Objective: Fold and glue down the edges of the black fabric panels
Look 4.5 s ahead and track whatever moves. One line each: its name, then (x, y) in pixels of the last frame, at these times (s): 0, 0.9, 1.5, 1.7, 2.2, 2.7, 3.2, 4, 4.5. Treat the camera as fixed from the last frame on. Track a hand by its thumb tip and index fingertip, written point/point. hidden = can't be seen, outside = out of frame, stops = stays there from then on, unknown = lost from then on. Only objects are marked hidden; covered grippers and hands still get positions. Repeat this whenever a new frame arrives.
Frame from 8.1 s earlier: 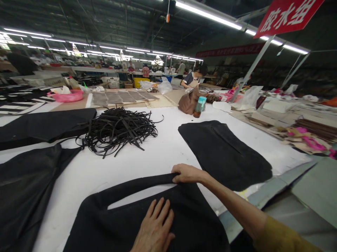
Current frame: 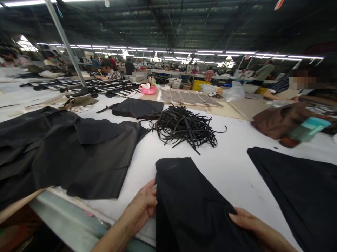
black fabric panel with narrow slit: (192, 210) (205, 217) (207, 218) (204, 213) (193, 209) (205, 211) (206, 212) (199, 223) (196, 222)
left hand: (160, 204)/(164, 176) (183, 186)/(183, 190) (196, 193)/(196, 201) (186, 195)/(191, 195) (186, 176)/(188, 176) (180, 169)/(182, 169) (154, 167)/(156, 164) (154, 175)/(151, 160) (182, 243)/(185, 199)
right hand: (230, 216)/(219, 213) (239, 229)/(238, 235) (199, 194)/(195, 198) (214, 182)/(209, 192) (207, 185)/(210, 200) (237, 181)/(240, 199) (288, 193)/(281, 199) (258, 190)/(255, 193) outside/(217, 213)

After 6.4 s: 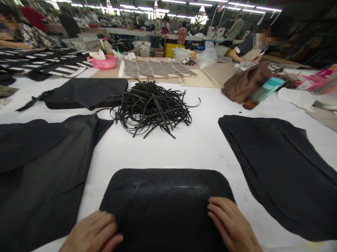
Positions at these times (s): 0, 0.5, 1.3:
right hand: (212, 214)/(206, 206) (180, 173)/(181, 169) (185, 168)/(189, 173)

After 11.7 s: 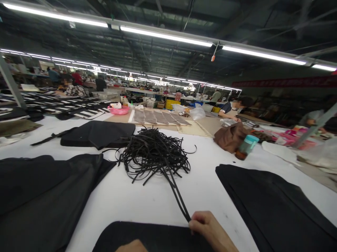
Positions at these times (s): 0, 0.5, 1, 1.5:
thin black strip: (179, 198) (168, 233) outside outside

